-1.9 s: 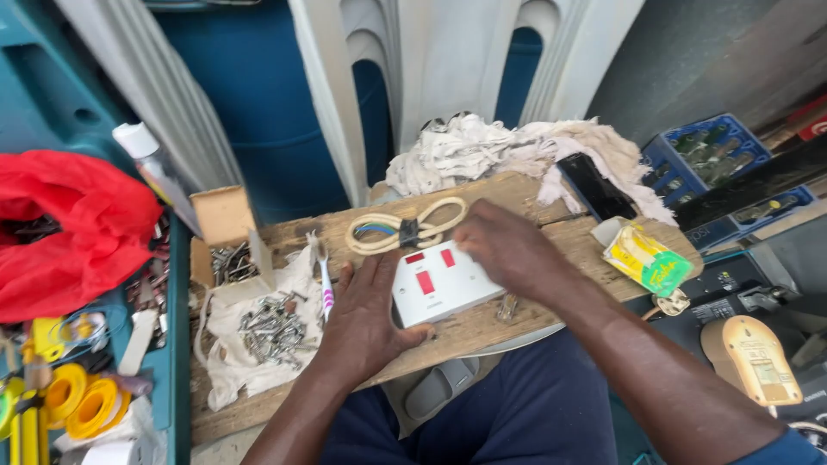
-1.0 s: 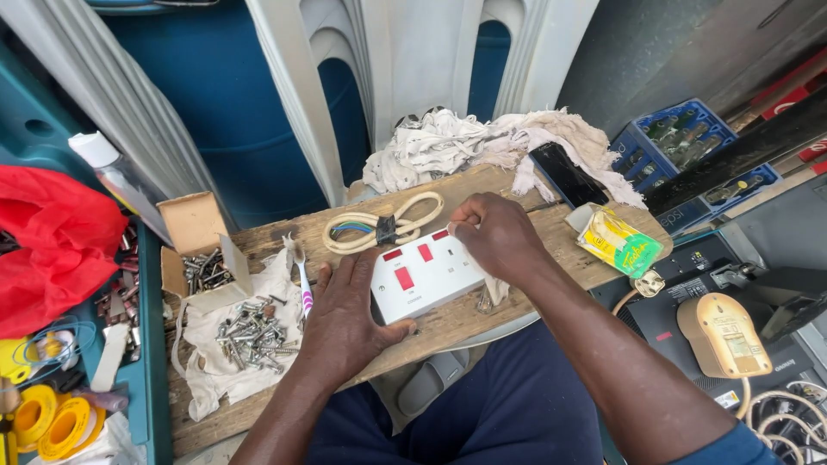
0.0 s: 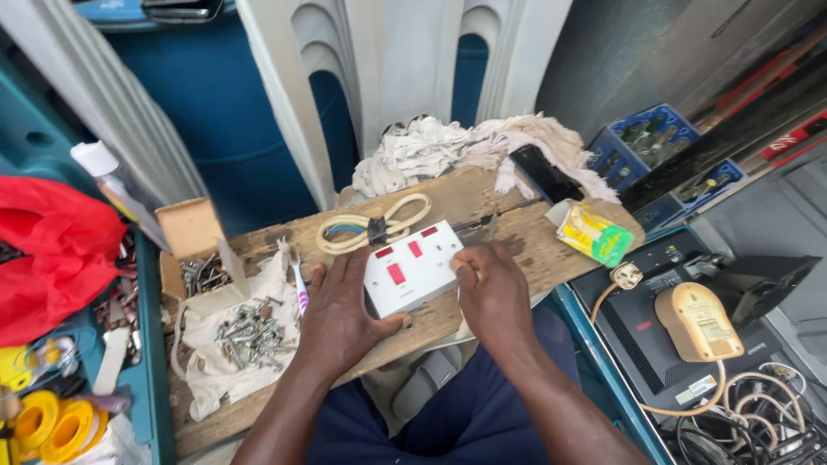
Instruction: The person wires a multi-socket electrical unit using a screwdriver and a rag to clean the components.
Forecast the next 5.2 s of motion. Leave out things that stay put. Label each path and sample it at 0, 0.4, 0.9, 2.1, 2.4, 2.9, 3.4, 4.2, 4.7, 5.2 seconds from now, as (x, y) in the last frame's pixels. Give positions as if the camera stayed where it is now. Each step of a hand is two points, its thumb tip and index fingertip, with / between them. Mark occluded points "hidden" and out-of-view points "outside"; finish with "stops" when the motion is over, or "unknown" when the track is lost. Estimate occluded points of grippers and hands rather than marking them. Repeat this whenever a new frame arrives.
white socket unit with red switches and attached cable: (413, 270) (414, 270) (416, 270) (416, 269) (411, 270) (411, 271) (413, 267) (404, 279) (415, 284) (400, 290)
small white rag: (461, 294) (464, 301) (489, 338) (381, 334) (395, 354) (392, 348) (412, 337) (473, 281) (347, 303) (501, 265)
left hand: (404, 322)/(369, 250) (410, 328)/(371, 251) (400, 332)/(365, 251) (388, 329)/(342, 236) (383, 326)/(335, 233) (389, 327)/(339, 237) (396, 329)/(346, 239) (378, 315)/(346, 246) (378, 325)/(363, 281) (382, 328)/(371, 276)
right hand: (460, 266)/(459, 261) (462, 263)/(466, 260) (412, 297)/(412, 287) (371, 281)/(374, 291) (382, 313)/(383, 317) (381, 302)/(388, 309) (391, 297)/(390, 296) (451, 241)/(449, 242) (346, 291)/(362, 302) (383, 268)/(387, 281)

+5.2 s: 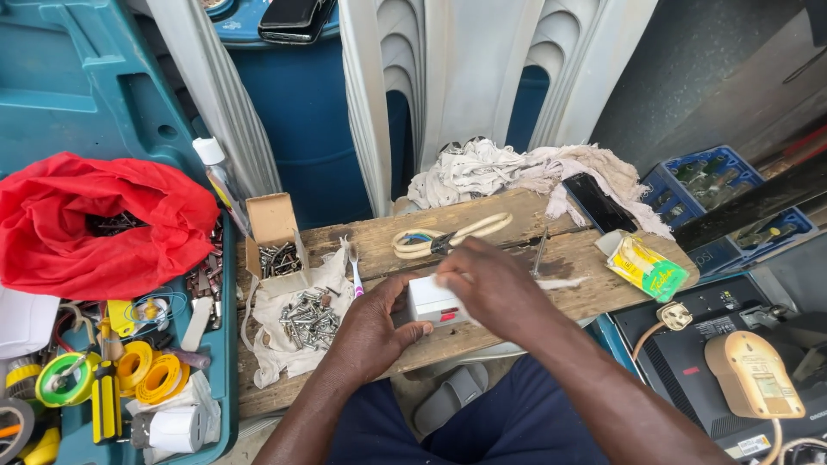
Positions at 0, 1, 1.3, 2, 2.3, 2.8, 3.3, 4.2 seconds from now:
small white rag: (553, 283) (450, 312) (472, 327) (529, 316) (503, 318) (513, 313) (546, 334) (520, 315)
left hand: (432, 329)/(426, 279) (431, 329)/(422, 282) (430, 329)/(421, 283) (431, 331)/(410, 276) (433, 330)/(419, 280) (431, 331)/(417, 281) (430, 332)/(412, 278) (419, 261)/(426, 271)
right hand: (439, 272)/(440, 286) (447, 308)/(449, 304) (447, 303)/(445, 301) (533, 271)/(532, 278) (520, 264)/(510, 280) (518, 258)/(515, 266) (564, 289)/(554, 268) (543, 281)/(537, 273)

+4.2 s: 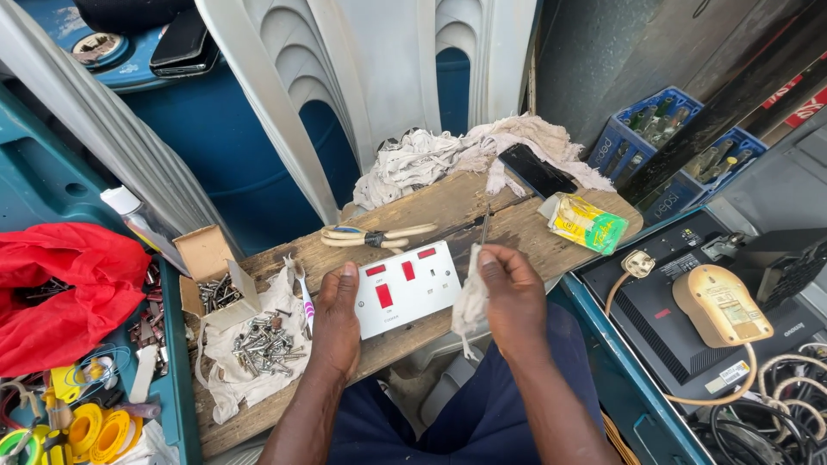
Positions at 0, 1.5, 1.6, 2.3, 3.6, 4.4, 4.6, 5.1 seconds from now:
white socket unit with red switches and attached cable: (407, 288) (395, 282) (394, 282) (390, 287) (395, 289) stops
small white rag: (469, 297) (392, 285) (391, 287) (405, 272) (403, 274) (426, 347) (426, 339) (420, 337)
right hand: (484, 259)/(479, 252) (381, 278)/(375, 275) (378, 278)/(374, 274) (404, 268)/(398, 261) (397, 264)/(392, 254) (425, 293)/(403, 265) (429, 295)/(412, 260) (423, 293)/(408, 277)

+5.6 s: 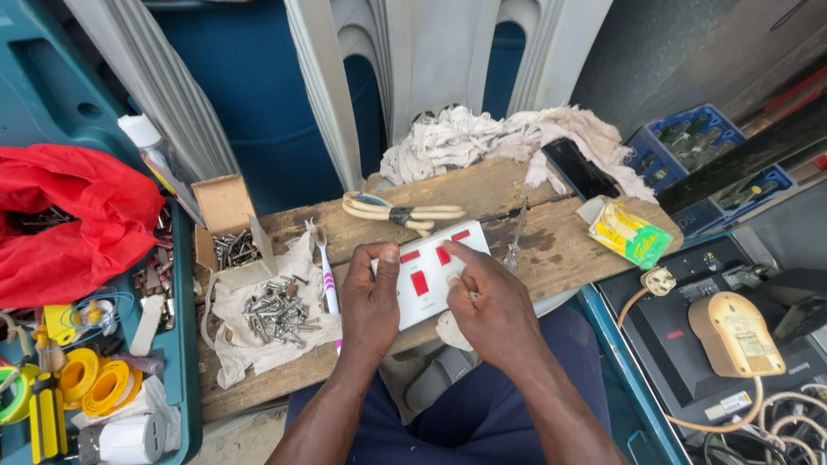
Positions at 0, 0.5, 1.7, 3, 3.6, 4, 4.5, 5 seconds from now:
white socket unit with red switches and attached cable: (435, 273) (439, 276) (436, 274) (443, 274) (443, 275) (445, 283) (445, 288) (453, 272)
small white rag: (451, 328) (463, 282) (477, 279) (495, 245) (497, 245) (469, 273) (466, 286) (506, 253)
left hand: (395, 252)/(404, 257) (401, 255)/(408, 257) (399, 258)/(405, 259) (398, 260)/(407, 260) (400, 262)/(409, 261) (405, 270)/(401, 261) (449, 301)/(378, 225) (436, 296)/(372, 229)
right hand: (463, 285)/(449, 246) (454, 240)/(449, 234) (476, 232)/(474, 228) (464, 229)/(455, 226) (462, 225)/(459, 232) (412, 248)/(420, 253) (410, 262)/(421, 268) (387, 279)/(391, 288)

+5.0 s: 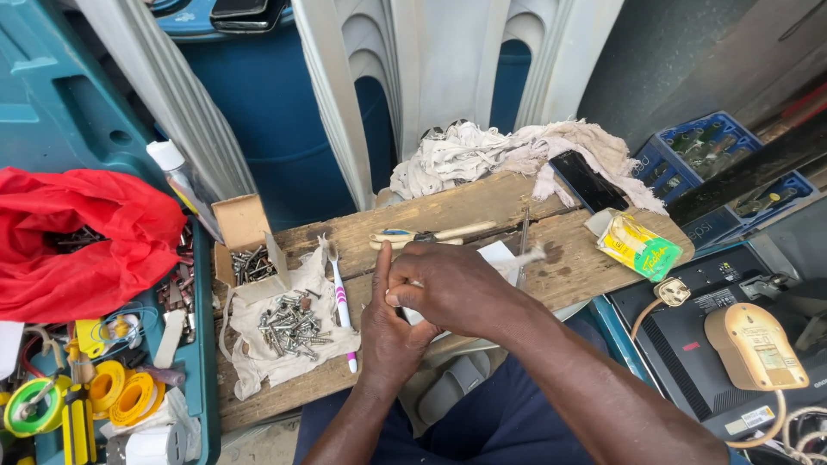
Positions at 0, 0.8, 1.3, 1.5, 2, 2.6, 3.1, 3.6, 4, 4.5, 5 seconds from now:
white socket unit with red switches and attached cable: (460, 284) (448, 275) (446, 273) (448, 272) (456, 279) (449, 277) (447, 274) (436, 254) (410, 209) (414, 206) (422, 218)
small white rag: (512, 266) (491, 306) (426, 333) (453, 326) (592, 209) (541, 231) (556, 235) (556, 235) (546, 232) (555, 235) (555, 235)
clear-handled screwdriver: (523, 245) (523, 245) (523, 245) (523, 245) (523, 245) (523, 245) (526, 270) (519, 244) (495, 259) (468, 260) (509, 235)
left hand: (444, 309)/(382, 243) (403, 260)/(422, 254) (394, 243)/(408, 251) (401, 244)/(416, 254) (404, 258)/(418, 250) (417, 265)/(405, 246) (450, 308)/(403, 250) (438, 302)/(382, 221) (406, 265)/(340, 185) (409, 262)/(345, 184) (419, 270)/(352, 191)
right hand: (396, 292)/(399, 301) (487, 258)/(491, 257) (418, 304)/(417, 294) (467, 286)/(467, 281) (619, 184)/(625, 176) (538, 235)/(543, 220) (506, 286)/(527, 266) (516, 285)/(525, 252) (539, 237)/(561, 218) (437, 266)/(458, 243) (553, 212)/(552, 201)

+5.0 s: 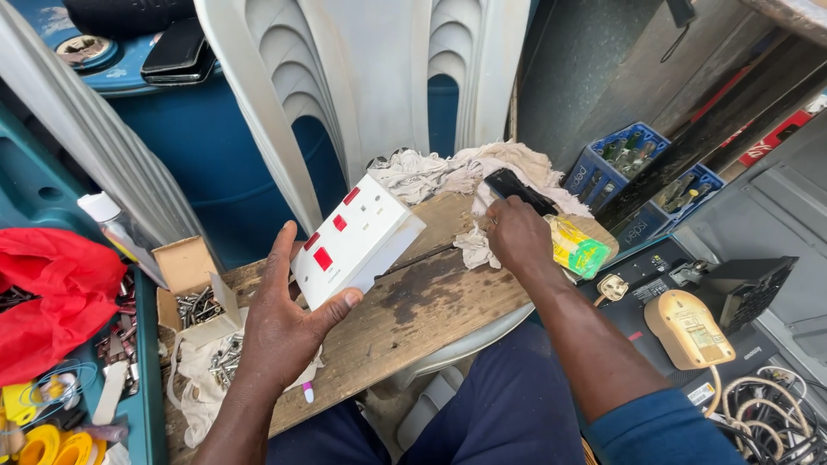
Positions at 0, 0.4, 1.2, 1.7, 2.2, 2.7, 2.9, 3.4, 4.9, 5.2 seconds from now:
white socket unit with red switches and attached cable: (358, 243) (331, 228) (305, 216) (302, 212) (309, 214) (302, 213) (302, 207) (283, 208) (326, 224) (333, 224)
small white rag: (477, 245) (467, 251) (448, 270) (400, 230) (412, 286) (394, 242) (368, 387) (385, 382) (392, 259) (393, 413)
clear-handled screwdriver: (446, 252) (476, 228) stops
left hand: (357, 292)/(290, 224) (318, 274)/(258, 212) (282, 275)/(224, 205) (279, 271)/(220, 203) (286, 271)/(235, 208) (281, 270)/(226, 209) (281, 264)/(223, 201) (263, 261)/(209, 205) (311, 275)/(252, 212) (317, 272)/(259, 209)
right hand: (492, 226)/(490, 216) (477, 261)/(469, 247) (449, 300)/(449, 259) (405, 229)/(399, 211) (428, 287)/(410, 277) (412, 238)/(408, 245) (381, 377)/(376, 396) (407, 375)/(397, 397) (422, 259)/(398, 268) (405, 404)/(385, 419)

